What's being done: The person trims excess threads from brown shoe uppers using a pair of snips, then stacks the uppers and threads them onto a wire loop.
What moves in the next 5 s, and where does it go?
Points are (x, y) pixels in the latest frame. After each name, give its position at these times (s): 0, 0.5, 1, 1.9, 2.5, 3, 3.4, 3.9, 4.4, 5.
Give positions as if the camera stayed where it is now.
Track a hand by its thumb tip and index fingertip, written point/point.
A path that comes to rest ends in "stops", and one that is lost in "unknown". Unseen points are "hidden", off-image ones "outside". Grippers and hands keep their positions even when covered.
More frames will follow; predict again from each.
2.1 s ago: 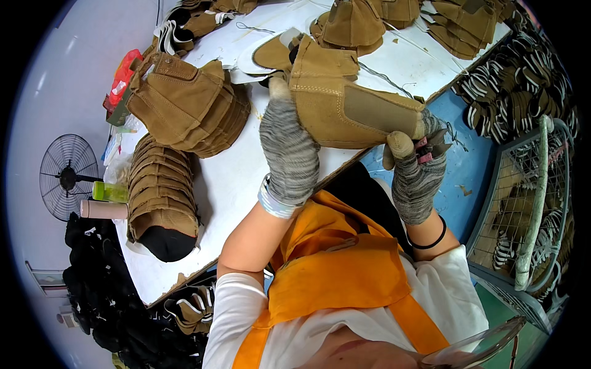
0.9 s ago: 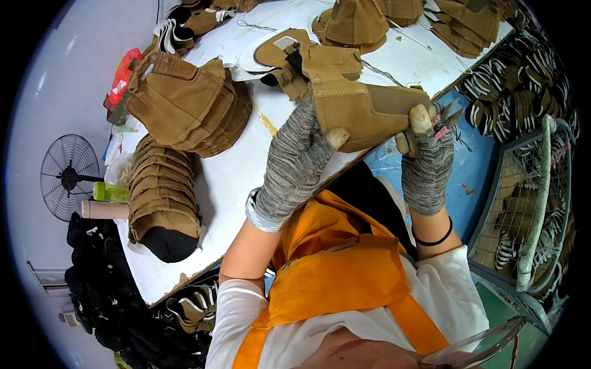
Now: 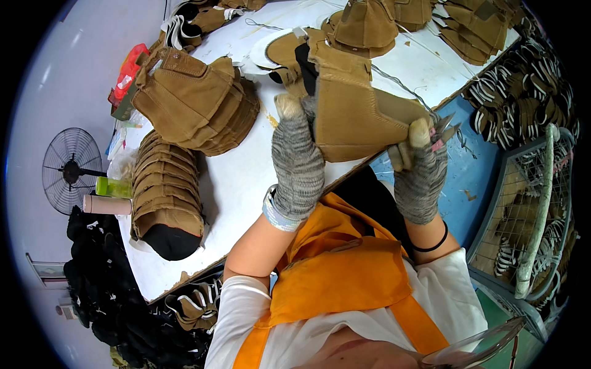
brown shoe upper: (356, 111) (355, 112) (341, 119) (338, 112) (337, 105) (313, 150) (299, 139) (317, 128) (313, 119) (318, 109)
pink-handled thread snips: (441, 137) (443, 140) (435, 142) (421, 148) (434, 146) (416, 160) (399, 173) (429, 210) (482, 187) (381, 199)
left hand: (291, 98)/(338, 98) (316, 113)/(325, 99) (326, 116)/(324, 102) (299, 109)/(316, 96) (221, 113)/(261, 102) (286, 172)/(303, 140) (313, 186)/(300, 147) (343, 199)/(334, 161) (344, 190)/(334, 155) (348, 181)/(346, 155)
right hand: (418, 122)/(405, 126) (418, 125)/(416, 111) (384, 163)/(404, 136) (391, 132)/(397, 116) (409, 133)/(418, 111) (355, 191)/(361, 164) (356, 182)/(367, 138) (393, 203)/(409, 178) (464, 164)/(474, 139) (357, 205)/(355, 177)

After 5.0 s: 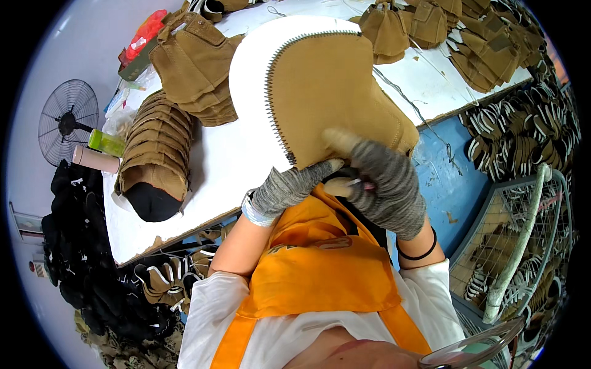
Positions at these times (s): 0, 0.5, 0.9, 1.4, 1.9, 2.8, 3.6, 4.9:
brown shoe upper: (319, 97) (299, 121) (286, 123) (295, 123) (290, 108) (304, 117) (317, 94) (308, 89)
pink-handled thread snips: (362, 184) (390, 128) (385, 105) (375, 111) (363, 118) (424, 129) (403, 154) (402, 144)
left hand: (334, 167)/(336, 144) (271, 188)/(273, 140) (265, 179)/(266, 134) (247, 158)/(268, 118) (228, 145)/(250, 122) (257, 122)/(278, 103) (295, 101)/(289, 83) (249, 98)/(270, 93)
right hand: (339, 185)/(341, 158) (401, 135)/(373, 116) (384, 111)/(361, 88) (360, 116)/(333, 109) (354, 119)/(331, 128) (404, 109)/(403, 99) (364, 173)/(391, 112) (377, 129)/(377, 117)

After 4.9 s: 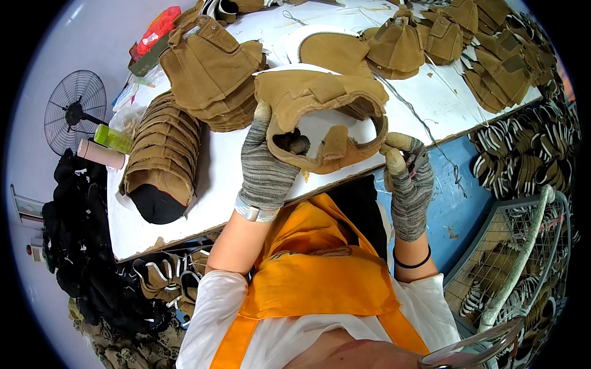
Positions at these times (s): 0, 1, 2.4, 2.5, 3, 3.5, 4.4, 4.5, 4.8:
brown shoe upper: (321, 106) (334, 133) (211, 58) stops
brown shoe upper: (334, 53) (334, 53) (334, 53) (334, 53) (334, 53) (334, 53) (338, 72) (339, 73) (346, 90)
left hand: (261, 110)/(282, 106) (279, 128)/(304, 109) (157, 45)/(155, 39) (165, 7)/outside (219, 24)/(209, 15) (217, 21)/(209, 10) (309, 94)/(301, 87) (314, 97)/(307, 91) (324, 102)/(325, 101)
right hand: (389, 152)/(389, 139) (383, 150)/(372, 141) (258, 42)/(276, 46) (292, 44)/(293, 53) (347, 139)/(348, 137) (346, 139)/(349, 134) (381, 115)/(387, 106) (382, 113)/(389, 104) (391, 112)/(396, 109)

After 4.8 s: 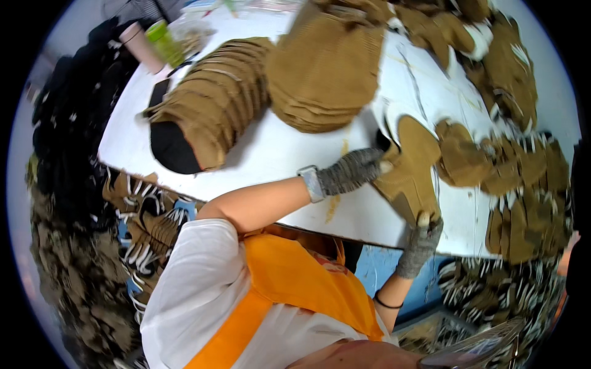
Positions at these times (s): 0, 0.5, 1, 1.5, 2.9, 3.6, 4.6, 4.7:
brown shoe upper: (409, 171) (408, 166) (411, 172) (461, 217) (433, 207) (433, 209) (424, 193) (428, 205)
brown shoe upper: hidden hidden hidden (400, 153) (405, 131) stops
left hand: (387, 170)/(386, 163) (387, 161)/(388, 146) (391, 175)/(394, 158) (380, 153)/(381, 142) (406, 157)/(428, 173) (407, 160)/(429, 178) (405, 148)/(429, 169) (405, 152)/(430, 173)
right hand: (426, 214)/(430, 210) (420, 208)/(419, 211) (424, 213)/(419, 216) (478, 265)/(468, 261) (426, 259)/(457, 250) (430, 254)/(444, 251) (413, 261)/(435, 254) (423, 252)/(437, 249)

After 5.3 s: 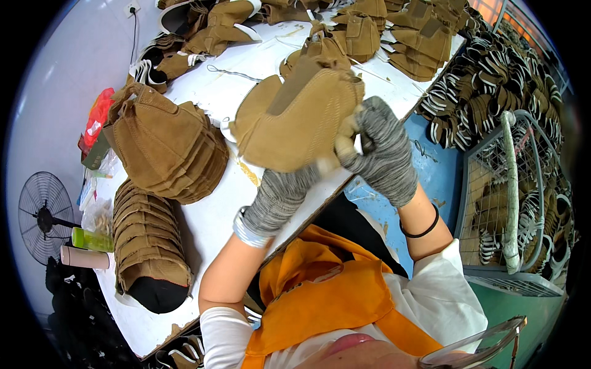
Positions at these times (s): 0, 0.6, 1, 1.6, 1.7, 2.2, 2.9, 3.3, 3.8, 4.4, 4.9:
brown shoe upper: (305, 115) (295, 117) (312, 134) (323, 148) stops
pink-handled thread snips: hidden (384, 137) (363, 154) (343, 169) (342, 169) (341, 164) (351, 169) (352, 167) (352, 165) (338, 164) (341, 165)
left hand: (287, 137)/(298, 116) (287, 121)/(286, 110) (325, 145)/(317, 141) (325, 147)/(331, 151) (325, 148)/(331, 153) (326, 146)/(330, 151) (326, 145)/(332, 150) (322, 143)/(329, 150) stops
right hand: (337, 144)/(349, 128) (386, 120)/(369, 108) (368, 136)/(359, 116) (349, 181)/(344, 153) (349, 181)/(343, 154) (349, 174)/(342, 152) (358, 170)/(343, 156) (364, 159)/(357, 145) (357, 177)/(350, 152) (352, 167)/(338, 154) (354, 171)/(339, 154)

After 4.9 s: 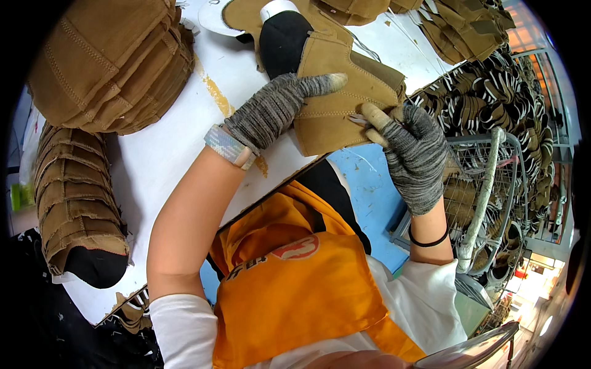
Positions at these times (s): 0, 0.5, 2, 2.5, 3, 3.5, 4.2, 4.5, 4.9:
brown shoe upper: (338, 88) (338, 90) (340, 92) (342, 94) (342, 93) (395, 72) (387, 69) (384, 72) (374, 65)
pink-handled thread snips: (360, 121) (356, 121) (362, 153) (324, 204) (394, 180) (463, 154) (460, 143) (448, 143) hidden
left hand: (343, 82)/(339, 88) (344, 86)/(338, 90) (331, 74)/(329, 88) (329, 72)/(330, 87) (326, 71)/(327, 84) (354, 25)/(356, 31) (390, 128)/(366, 72) (378, 124)/(356, 72) (359, 92)/(342, 45)
right hand: (372, 133)/(366, 107) (371, 132)/(363, 111) (368, 149)/(368, 112) (341, 177)/(332, 155) (394, 147)/(389, 133) (458, 150)/(442, 118) (452, 146)/(432, 129) (437, 141)/(419, 131) (428, 155)/(433, 133)

